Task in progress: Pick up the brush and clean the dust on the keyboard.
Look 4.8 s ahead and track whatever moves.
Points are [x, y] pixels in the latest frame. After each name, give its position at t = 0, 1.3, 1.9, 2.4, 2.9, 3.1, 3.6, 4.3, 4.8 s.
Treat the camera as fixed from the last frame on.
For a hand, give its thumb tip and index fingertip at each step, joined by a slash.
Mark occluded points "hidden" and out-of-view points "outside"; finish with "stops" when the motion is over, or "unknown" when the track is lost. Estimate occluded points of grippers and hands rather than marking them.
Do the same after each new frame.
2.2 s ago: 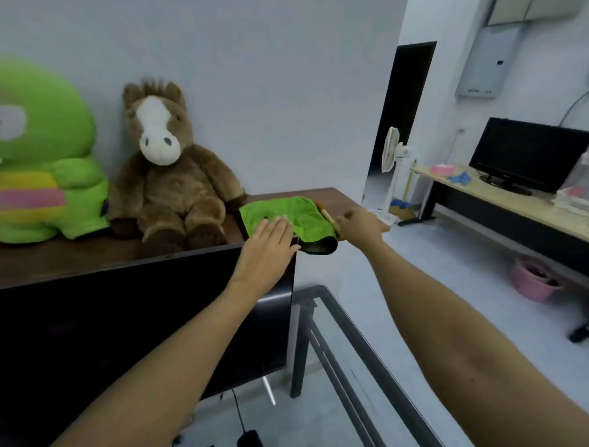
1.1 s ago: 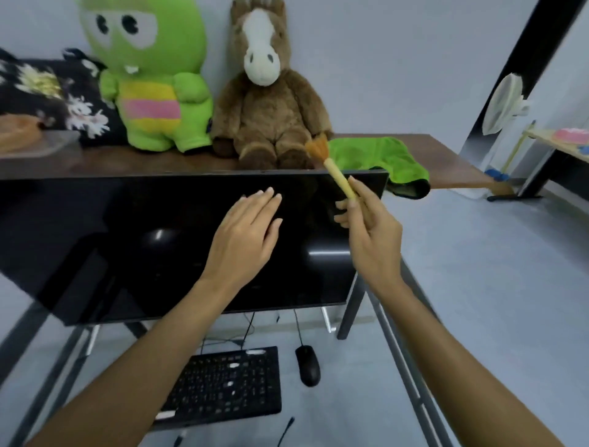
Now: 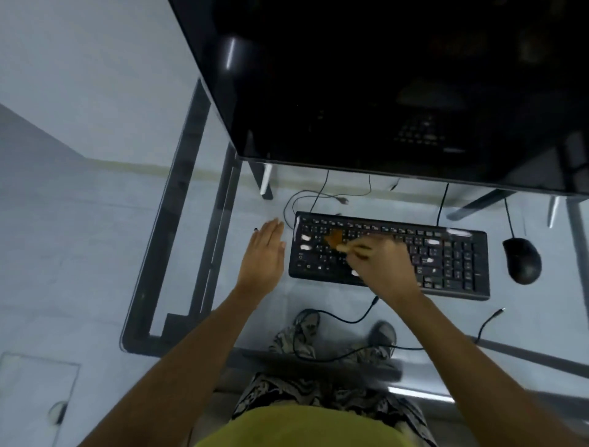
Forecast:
yellow-handled dusting brush: [348, 248] [311, 284] [357, 229] [336, 215] [365, 229] [358, 252] [379, 232] [411, 263] [420, 269]
left hand: [280, 243]/[279, 224] [287, 249]/[281, 226] [287, 250]/[281, 226] [287, 250]/[281, 226] [287, 251]/[281, 227] [288, 251]/[282, 227] [302, 250]/[299, 222] [353, 255]/[352, 233] [366, 263]/[368, 234]
right hand: [352, 253]/[347, 247] [311, 282]/[308, 285] [366, 229]/[357, 225] [339, 215]/[332, 210] [366, 233]/[355, 228] [362, 248]/[349, 251] [382, 237]/[370, 234] [414, 265]/[403, 268] [420, 275]/[407, 275]

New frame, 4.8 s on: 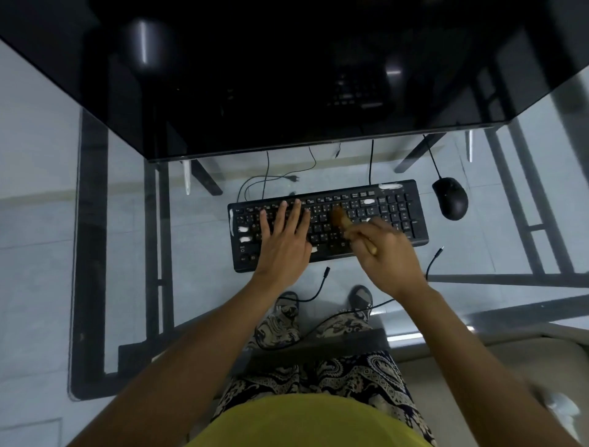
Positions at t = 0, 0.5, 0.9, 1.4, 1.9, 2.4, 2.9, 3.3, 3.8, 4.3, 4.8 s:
yellow-handled dusting brush: [354, 232] [356, 195] [369, 222] [386, 262] [441, 251] [468, 231] [459, 219] [453, 221] [450, 197] [457, 197] [386, 180]
left hand: [308, 239]/[304, 209] [313, 241]/[309, 213] [327, 265]/[328, 236] [333, 262]/[334, 239] [334, 265]/[339, 239] [357, 268]/[350, 232] [366, 273]/[351, 238] [367, 272]/[350, 236] [360, 278]/[347, 245] [359, 278]/[349, 244] [356, 285]/[349, 250]
right hand: [354, 238]/[345, 242] [358, 195]/[348, 190] [371, 216]/[360, 224] [394, 264]/[377, 265] [444, 248]/[428, 248] [473, 227]/[458, 228] [463, 219]/[448, 224] [451, 216]/[446, 230] [455, 200]/[438, 199] [459, 197]/[445, 203] [391, 183]/[379, 177]

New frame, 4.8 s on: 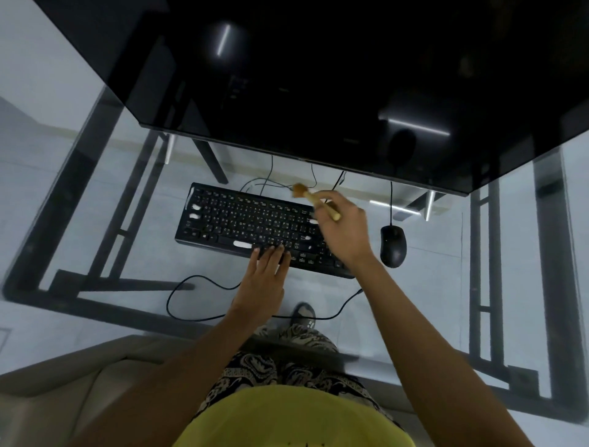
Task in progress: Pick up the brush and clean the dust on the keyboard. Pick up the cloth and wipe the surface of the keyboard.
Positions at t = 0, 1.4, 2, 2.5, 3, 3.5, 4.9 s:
yellow-handled dusting brush: [317, 202] [197, 246] [214, 228] [395, 241] [479, 323] [491, 319] hidden
left hand: [276, 292]/[281, 258] [170, 245]/[175, 225] [165, 241]/[172, 223] [297, 214]/[307, 197] [435, 307]/[445, 286] [455, 308]/[465, 281] unknown
right hand: [319, 206]/[313, 198] [201, 246]/[192, 241] [215, 235]/[213, 222] [383, 261]/[384, 242] [455, 339]/[470, 331] [480, 321]/[495, 315] unknown

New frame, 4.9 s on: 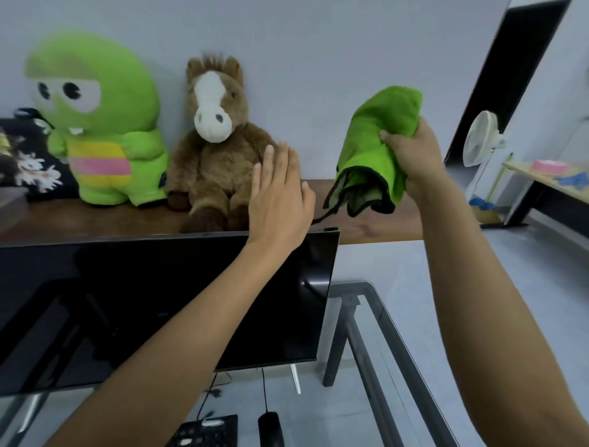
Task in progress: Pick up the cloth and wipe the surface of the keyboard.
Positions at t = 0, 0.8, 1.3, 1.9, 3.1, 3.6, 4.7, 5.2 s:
green cloth with black trim: [375, 152] [138, 390] outside outside outside outside outside outside
left hand: [300, 182]/[288, 147] [20, 359]/[31, 339] outside outside outside outside outside outside
right hand: [380, 137]/[388, 122] [135, 372]/[149, 351] outside/[120, 435] outside/[69, 443] outside outside outside outside

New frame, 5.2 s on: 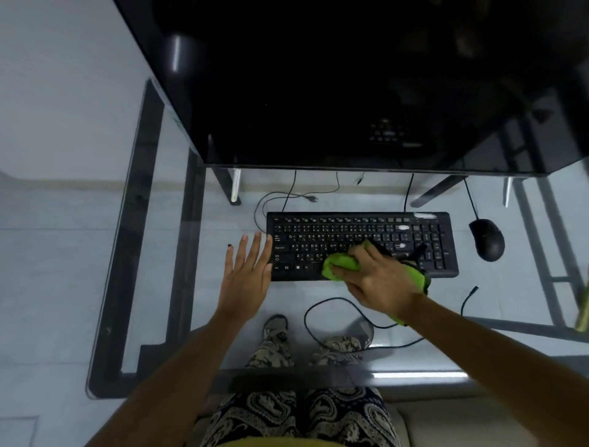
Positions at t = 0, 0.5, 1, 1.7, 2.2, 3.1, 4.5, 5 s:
green cloth with black trim: [373, 273] [356, 253] [345, 248] [319, 248] [301, 254] [403, 253] [468, 249] [461, 248]
left hand: [267, 265]/[265, 239] [269, 264]/[266, 239] [268, 261]/[266, 238] [267, 261]/[265, 237] [268, 260]/[265, 237] [363, 278]/[350, 206] [371, 272]/[391, 228] [372, 269]/[394, 227]
right hand: [350, 281]/[335, 268] [335, 244]/[331, 224] [333, 216]/[340, 206] [300, 220]/[308, 211] [279, 232]/[286, 217] [381, 228]/[384, 211] [453, 219]/[456, 209] [436, 227]/[427, 213]

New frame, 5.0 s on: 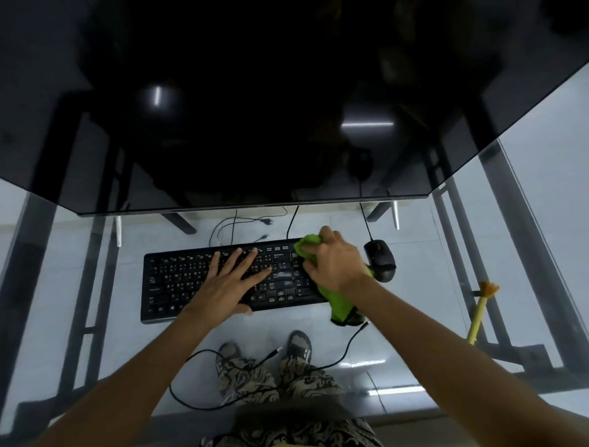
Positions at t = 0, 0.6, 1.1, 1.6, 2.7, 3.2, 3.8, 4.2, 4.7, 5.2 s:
green cloth with black trim: [334, 278] [332, 292] [303, 308] [307, 299] [329, 280] [345, 305] [333, 269] [346, 277] [290, 285] [249, 289]
left hand: [252, 306]/[269, 262] [225, 320]/[245, 284] [225, 321]/[249, 286] [218, 320]/[247, 286] [230, 314]/[244, 282] [294, 298]/[271, 235] [296, 298]/[273, 234] [277, 271]/[246, 227] [200, 320]/[153, 257] [191, 306]/[149, 257]
right hand: [306, 260]/[305, 244] [305, 283]/[294, 260] [270, 305]/[262, 283] [282, 308]/[266, 292] [310, 258]/[316, 236] [319, 296]/[309, 278] [317, 242]/[324, 225] [328, 244]/[335, 229] [271, 260]/[282, 244] [226, 269]/[231, 251]

